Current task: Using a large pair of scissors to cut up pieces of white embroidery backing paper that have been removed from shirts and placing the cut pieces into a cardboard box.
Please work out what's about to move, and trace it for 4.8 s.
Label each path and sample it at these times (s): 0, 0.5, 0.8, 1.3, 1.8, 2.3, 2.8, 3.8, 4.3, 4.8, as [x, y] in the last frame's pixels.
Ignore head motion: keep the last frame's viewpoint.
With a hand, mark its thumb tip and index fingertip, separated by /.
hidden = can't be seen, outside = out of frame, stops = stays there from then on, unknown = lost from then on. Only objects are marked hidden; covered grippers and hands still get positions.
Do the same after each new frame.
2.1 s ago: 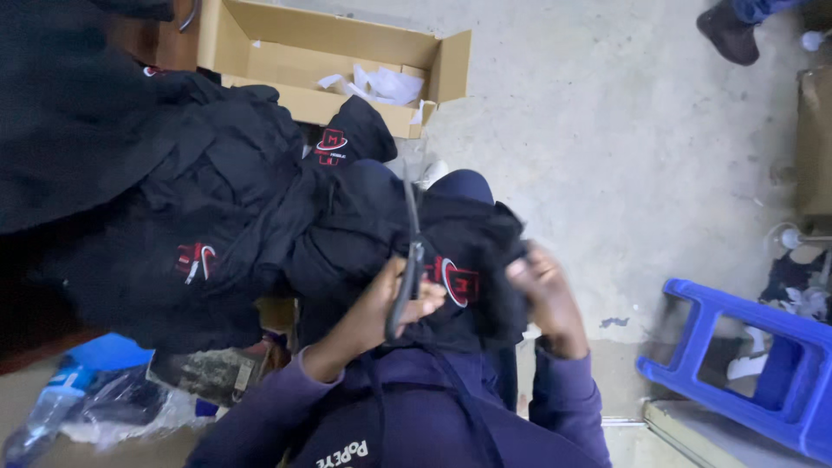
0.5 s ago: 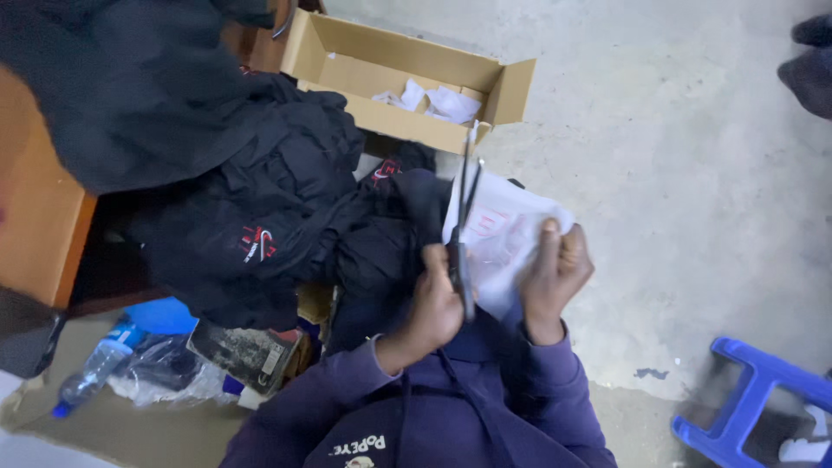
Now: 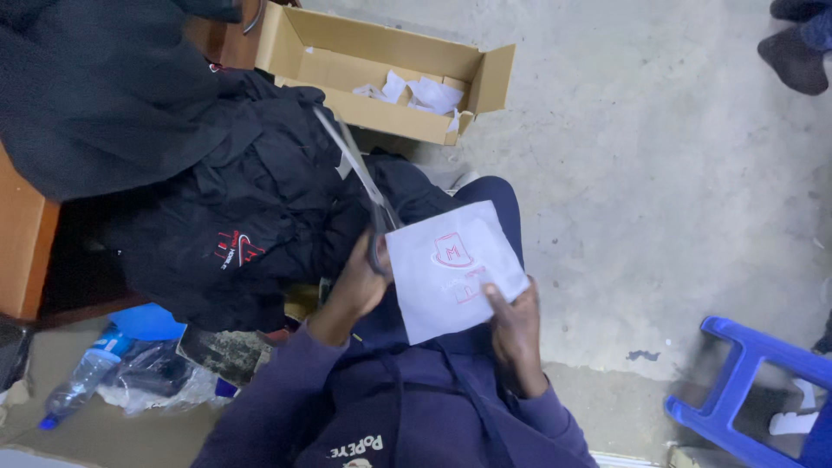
large black-handled scissors: [374, 198] [349, 250] [356, 232] [381, 199] [409, 177] [441, 153] [415, 313] [422, 325] [450, 289] [457, 291]
black shirt with red logo: [410, 202] [390, 196] [390, 193] [385, 205] [433, 189] [439, 209] [423, 194] stops
white embroidery backing paper: [455, 270] [439, 258] [434, 257] [450, 248] [474, 248] [481, 247] [504, 186] [514, 188] [510, 196] [500, 216]
left hand: [405, 248]/[397, 225] [392, 309]/[374, 289] [402, 294]/[384, 267] [423, 253]/[408, 227] [436, 234]/[423, 207] [444, 204]/[428, 177] [401, 376]/[397, 366] [402, 372]/[398, 357] [438, 348]/[423, 328] [449, 332]/[434, 317]
right hand: [499, 288]/[514, 284] [469, 318]/[517, 270] [455, 312]/[448, 301] [469, 270]/[459, 274] [466, 278]/[470, 300] [471, 283]/[473, 303] [505, 195]/[489, 195] [518, 188]/[505, 196] [506, 223]/[495, 212] [495, 250]/[482, 252]

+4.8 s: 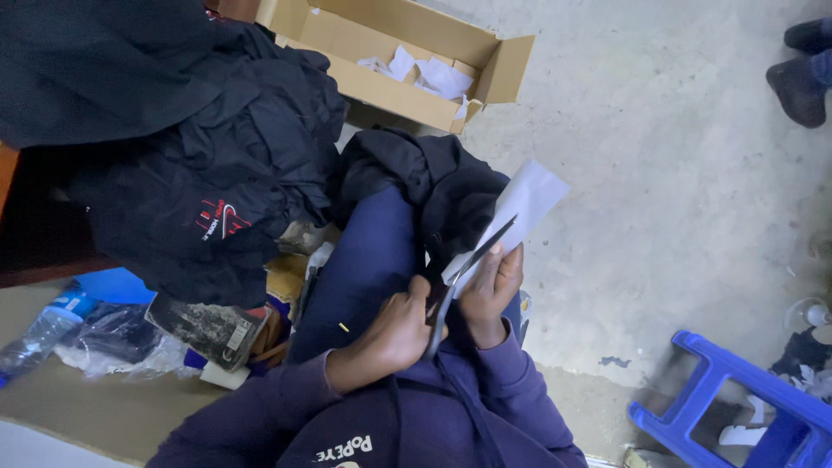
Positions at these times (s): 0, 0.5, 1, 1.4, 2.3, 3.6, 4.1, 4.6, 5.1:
large black-handled scissors: [452, 289] [456, 263] [409, 279] [400, 303] [416, 300] [381, 306] [406, 311] [409, 313] [411, 304]
black shirt with red logo: [435, 185] [432, 180] [441, 192] [439, 190] [439, 196] [439, 198] [440, 209] stops
white embroidery backing paper: [512, 218] [497, 235] [485, 266] [500, 267] [481, 285] [494, 295] [492, 293] [474, 304] [475, 312]
left hand: [440, 331]/[426, 313] [443, 314]/[429, 299] [358, 294]/[359, 284] [373, 344]/[365, 322] [391, 348]/[379, 320] [337, 333]/[342, 310] [364, 355]/[362, 327] [378, 353]/[367, 332] [358, 337]/[361, 319]
right hand: [503, 253]/[487, 254] [490, 264]/[475, 272] [505, 260]/[484, 257] [492, 275]/[491, 286] [461, 306]/[465, 288] [505, 289]/[510, 305] [490, 303]/[482, 304] [468, 322]/[466, 325] [486, 319]/[470, 291]

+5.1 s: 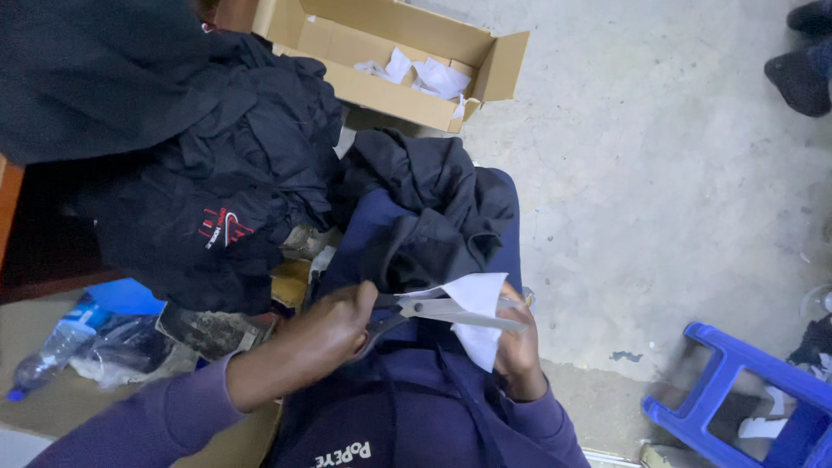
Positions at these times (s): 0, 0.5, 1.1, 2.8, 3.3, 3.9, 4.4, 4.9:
large black-handled scissors: [413, 307] [382, 314] [415, 318] hidden [25, 132] outside [331, 186] [341, 192]
black shirt with red logo: [435, 208] [447, 216] [439, 218] [157, 11] [93, 40] stops
white embroidery backing paper: [478, 312] [521, 303] [501, 315] [457, 189] [423, 93] [414, 72] stops
black shirt with red logo: hidden hidden hidden [364, 167] [364, 167] [364, 167] [378, 155] [360, 147]
left hand: [362, 341]/[365, 323] [343, 355]/[338, 332] [381, 351]/[375, 335] outside [98, 203]/[57, 169] outside [360, 227]/[353, 200] [375, 233]/[368, 212]
right hand: [489, 318]/[473, 291] [517, 302]/[520, 285] [490, 320]/[499, 269] [409, 168]/[406, 159] [390, 59]/[385, 50] [375, 154]/[368, 149] [384, 150]/[414, 147] [358, 140]/[357, 134]

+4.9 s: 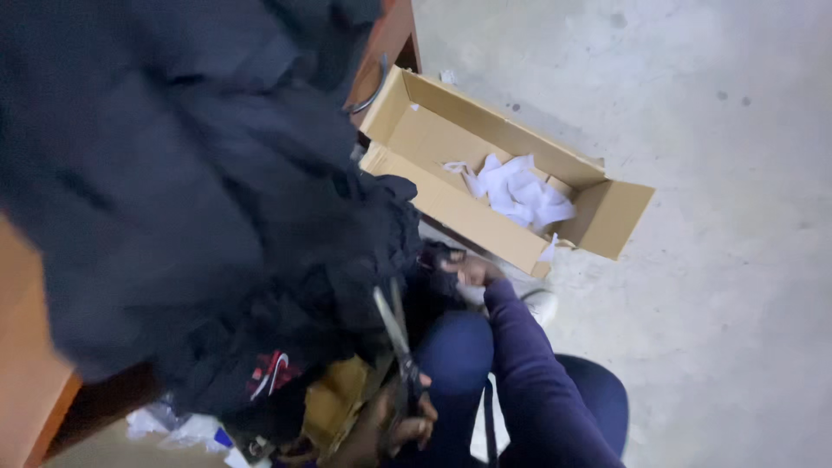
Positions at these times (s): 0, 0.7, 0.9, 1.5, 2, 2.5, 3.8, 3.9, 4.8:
large black-handled scissors: [404, 360] outside outside outside outside outside [484, 440] [494, 452] outside
black shirt with red logo: [435, 270] outside outside [468, 427] [484, 456] outside [490, 407] [488, 428] [504, 421]
left hand: [431, 432]/[429, 391] outside outside outside outside outside outside/[491, 452] outside/[492, 461] outside
right hand: [435, 270]/[436, 262] outside outside outside outside/[440, 467] outside/[492, 439] outside outside outside

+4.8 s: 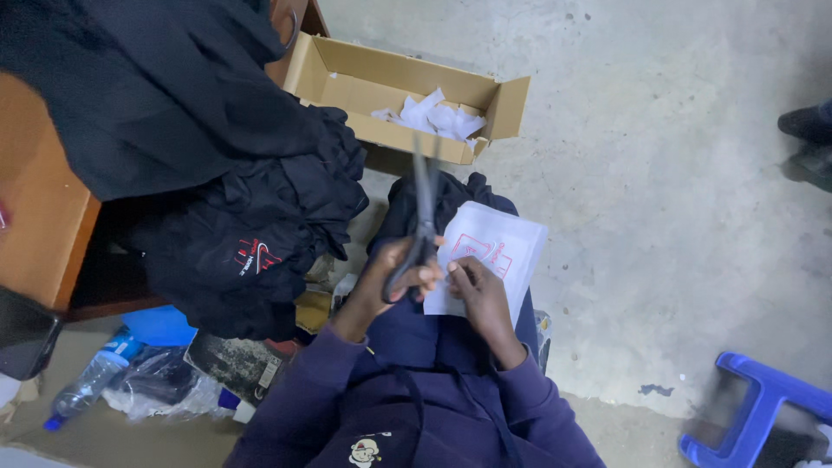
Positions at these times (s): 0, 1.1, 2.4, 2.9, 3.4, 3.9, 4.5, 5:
large black-handled scissors: [425, 227] [392, 346] [439, 308] [443, 298] [428, 302] [416, 308] [435, 306] [427, 302]
black shirt with red logo: [435, 208] [456, 225] [444, 221] [434, 223] [444, 227] [443, 227] [437, 228] [439, 222]
white embroidery backing paper: [486, 260] [499, 261] [484, 268] [475, 272] [493, 276] [521, 272] [504, 285] [485, 291]
left hand: [435, 282]/[441, 252] [367, 390]/[364, 380] [423, 359]/[420, 337] [437, 345]/[433, 329] [383, 328]/[404, 294] [392, 352]/[404, 307] [405, 351]/[416, 312] [400, 342]/[400, 331]
right hand: [452, 270]/[453, 279] [515, 256]/[510, 266] [469, 294]/[462, 298] [455, 309]/[451, 312] [542, 259]/[485, 258] [513, 288]/[512, 279] [487, 308]/[487, 308] [487, 300]/[483, 300]

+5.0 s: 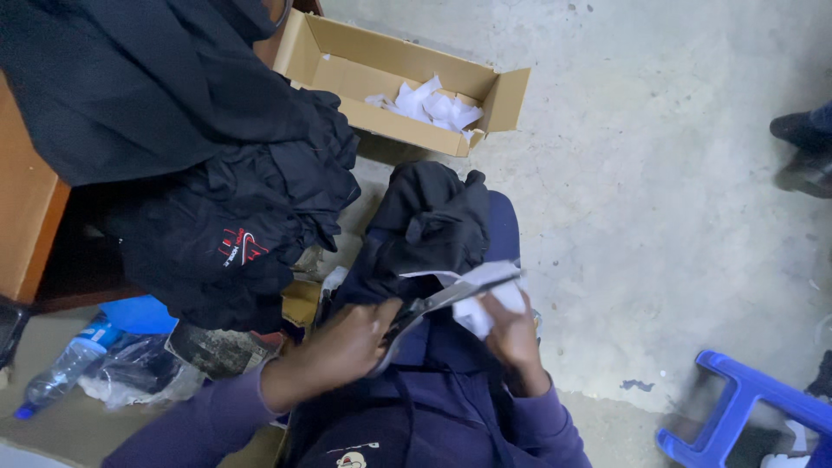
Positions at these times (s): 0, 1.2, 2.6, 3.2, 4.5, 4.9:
large black-handled scissors: [422, 306] [407, 313] [409, 302] [430, 310] [443, 297] [447, 297]
black shirt with red logo: [435, 221] [426, 223] [479, 206] [470, 224] stops
white embroidery backing paper: [481, 294] [484, 274] [535, 273] [493, 323] [499, 289] [488, 298]
left hand: [394, 346]/[394, 335] [378, 367]/[381, 335] [373, 349]/[395, 302] [401, 354]/[412, 332] [413, 342]/[422, 303] [409, 342]/[419, 305]
right hand: [483, 303]/[478, 303] [465, 304]/[469, 290] [537, 263]/[530, 249] [467, 327]/[479, 315] [475, 307]/[482, 294] [465, 314]/[477, 300]

